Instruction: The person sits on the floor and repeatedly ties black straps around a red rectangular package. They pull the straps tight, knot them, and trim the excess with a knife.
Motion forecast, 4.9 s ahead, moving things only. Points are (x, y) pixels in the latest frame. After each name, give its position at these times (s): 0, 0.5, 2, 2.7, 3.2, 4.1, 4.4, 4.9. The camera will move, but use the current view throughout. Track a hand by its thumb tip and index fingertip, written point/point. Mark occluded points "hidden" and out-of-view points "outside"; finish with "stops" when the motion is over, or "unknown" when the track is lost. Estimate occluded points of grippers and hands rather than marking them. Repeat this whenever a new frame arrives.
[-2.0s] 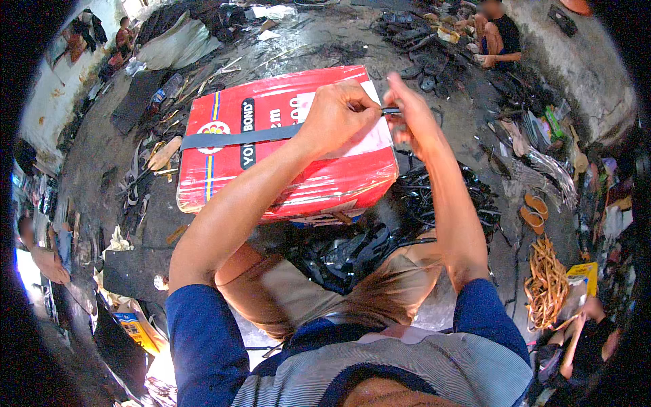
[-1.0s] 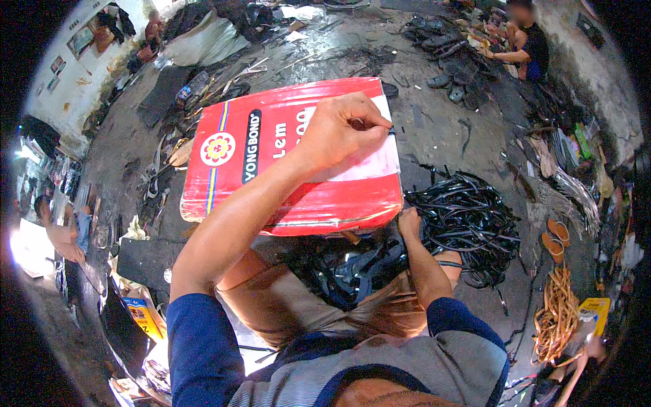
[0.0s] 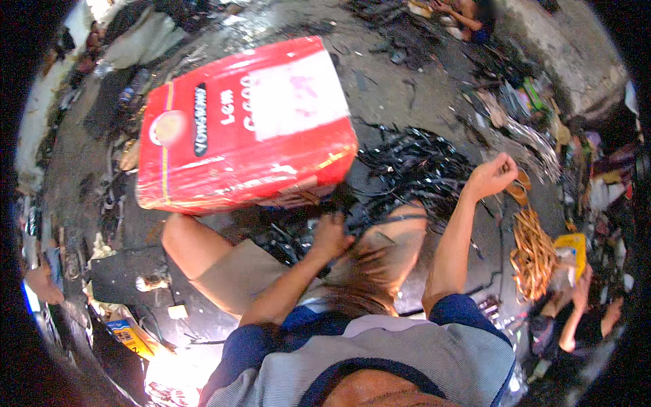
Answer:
black strap: hidden (338, 231) (217, 115) (221, 120) (220, 120) (233, 115) (223, 121) (229, 121)
left hand: (350, 235)/(343, 219) (332, 244)/(326, 232) (314, 89)/(309, 68) (316, 100)/(311, 91) (308, 90)/(306, 89) (334, 84)/(331, 83) (327, 87)/(326, 84) (325, 87)/(325, 84)
right hand: (504, 155)/(500, 156) (359, 221)/(360, 218) (321, 87)/(323, 76) (332, 95)/(332, 84) (328, 84)/(330, 73) (344, 40)/(348, 65) (344, 85)/(341, 95) (343, 138)/(343, 144)

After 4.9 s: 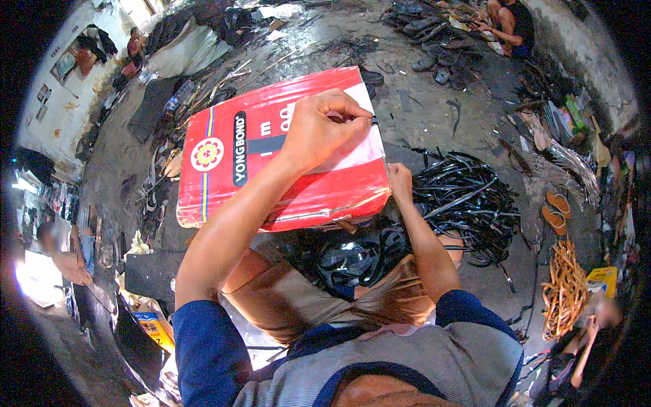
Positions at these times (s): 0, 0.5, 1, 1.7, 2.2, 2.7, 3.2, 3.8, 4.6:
black strap: (273, 144) (385, 167) (396, 188) hidden hidden hidden hidden hidden hidden
black strap: hidden hidden hidden (370, 253) (392, 301) (384, 243) (340, 271) (245, 154) (255, 155)
left hand: (364, 121)/(365, 118) (363, 120)/(366, 120) (363, 131)/(380, 117) (370, 265)/(362, 244) (389, 276)/(376, 267) (327, 272)/(326, 263) (348, 271)/(352, 262) (151, 177)/(149, 175) (347, 144)/(346, 136)
right hand: (387, 163)/(388, 169) (398, 194)/(400, 198) (407, 202)/(413, 202) (552, 199)/(548, 201) (381, 272)/(378, 264) (444, 217)/(438, 213) (343, 286)/(329, 251) (372, 136)/(376, 141) (364, 147)/(365, 136)

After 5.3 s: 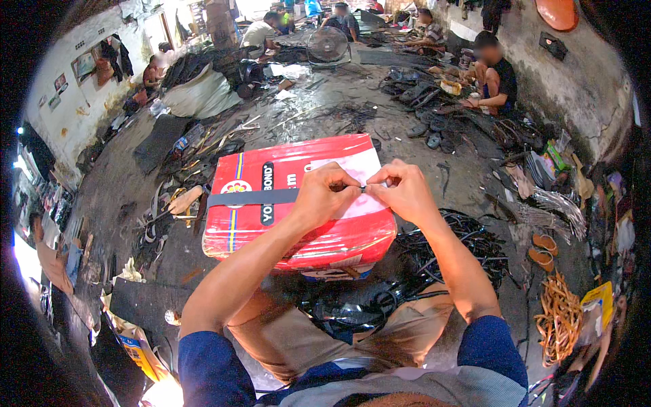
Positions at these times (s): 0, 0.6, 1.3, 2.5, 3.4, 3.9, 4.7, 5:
black strap: (280, 196) (279, 193) (290, 195) (385, 233) hidden hidden hidden hidden
black strap: hidden hidden hidden hidden (375, 309) (396, 296) (293, 262) (278, 211)
left hand: (357, 189)/(355, 185) (365, 183)/(361, 183) (379, 181)/(378, 178) (368, 191)/(379, 181) (371, 316)/(364, 301) (395, 320)/(396, 312) (288, 272)/(284, 266) (197, 227)/(194, 230)
right hand: (374, 189)/(375, 183) (374, 176)/(386, 182) (381, 147)/(389, 158) (392, 255)/(395, 256) (511, 248)/(510, 250) (392, 307)/(393, 283) (316, 277)/(306, 247) (370, 209)/(369, 204)

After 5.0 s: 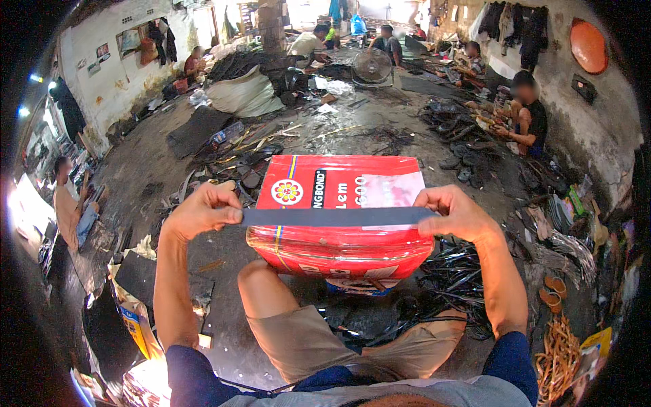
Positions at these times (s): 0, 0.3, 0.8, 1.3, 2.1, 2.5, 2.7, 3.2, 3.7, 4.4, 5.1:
black strap: (331, 217) (337, 202) (330, 203) (334, 204) (329, 202) (328, 205) (329, 204) (338, 206) (339, 208) (410, 244) (419, 258)
left hand: (243, 218)/(238, 220) (270, 174)/(268, 158) (406, 211)/(403, 199) (404, 214)/(403, 205) (403, 216)/(401, 208) (400, 210)/(399, 208) (399, 210)/(399, 208) (418, 212)/(418, 208) (418, 210)/(418, 206) (415, 210)/(417, 207) (420, 208)/(426, 204)
right hand: (414, 227)/(413, 223) (409, 209)/(411, 207) (412, 207)/(416, 201) (415, 213)/(415, 205) (415, 216)/(417, 208) (413, 212)/(415, 210) (412, 207)/(415, 204) (426, 201)/(428, 211) (422, 180)/(428, 193) (405, 270)/(407, 275) (414, 285)/(418, 287)

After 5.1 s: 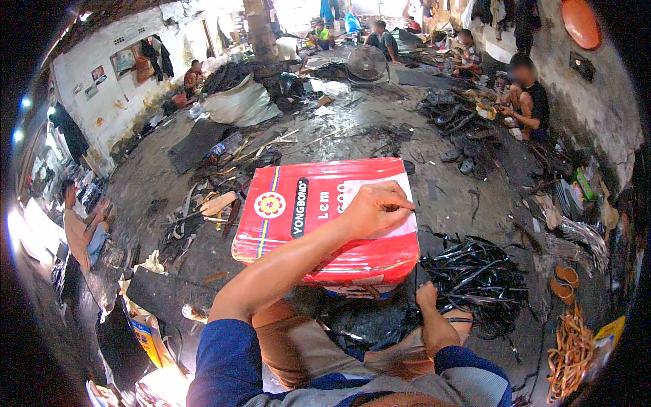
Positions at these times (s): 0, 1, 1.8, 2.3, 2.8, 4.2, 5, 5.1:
black strap: (418, 259) (419, 221) (430, 261) (413, 219) (421, 246) hidden hidden hidden
black strap: hidden hidden hidden hidden hidden (393, 333) (402, 318) (407, 317)
left hand: (406, 212)/(412, 208) (403, 216)/(404, 213) (404, 222)/(405, 216) (395, 241)/(408, 221) (402, 252)/(420, 211) (382, 349)/(377, 351) (404, 318)/(390, 310) (409, 320)/(393, 316)
right hand: (419, 286)/(423, 287) (436, 205)/(430, 206) (412, 208)/(418, 223) (417, 212)/(422, 221) (423, 215)/(422, 221) (417, 309)/(419, 306) (425, 311)/(424, 316) (421, 312)/(420, 316)

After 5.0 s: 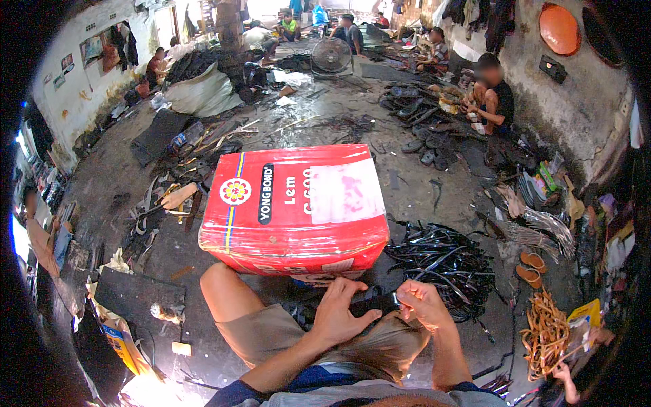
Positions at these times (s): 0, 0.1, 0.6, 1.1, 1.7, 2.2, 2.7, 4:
black strap: (374, 303) (380, 302) (365, 316) (304, 296) (386, 299) (381, 307) (377, 305) (488, 253)
left hand: (377, 302)/(362, 295) (382, 305)/(366, 301) (359, 313)/(356, 320) (187, 272)/(189, 290) (367, 308)/(359, 301) (375, 313)/(373, 308) (371, 319)/(371, 320) (319, 314)/(317, 310)
right hand: (397, 295)/(396, 300) (393, 297)/(392, 300) (369, 309)/(366, 310) (410, 308)/(409, 311) (409, 300)/(411, 301) (389, 289)/(388, 305) (386, 300)/(387, 305) (601, 189)/(597, 196)

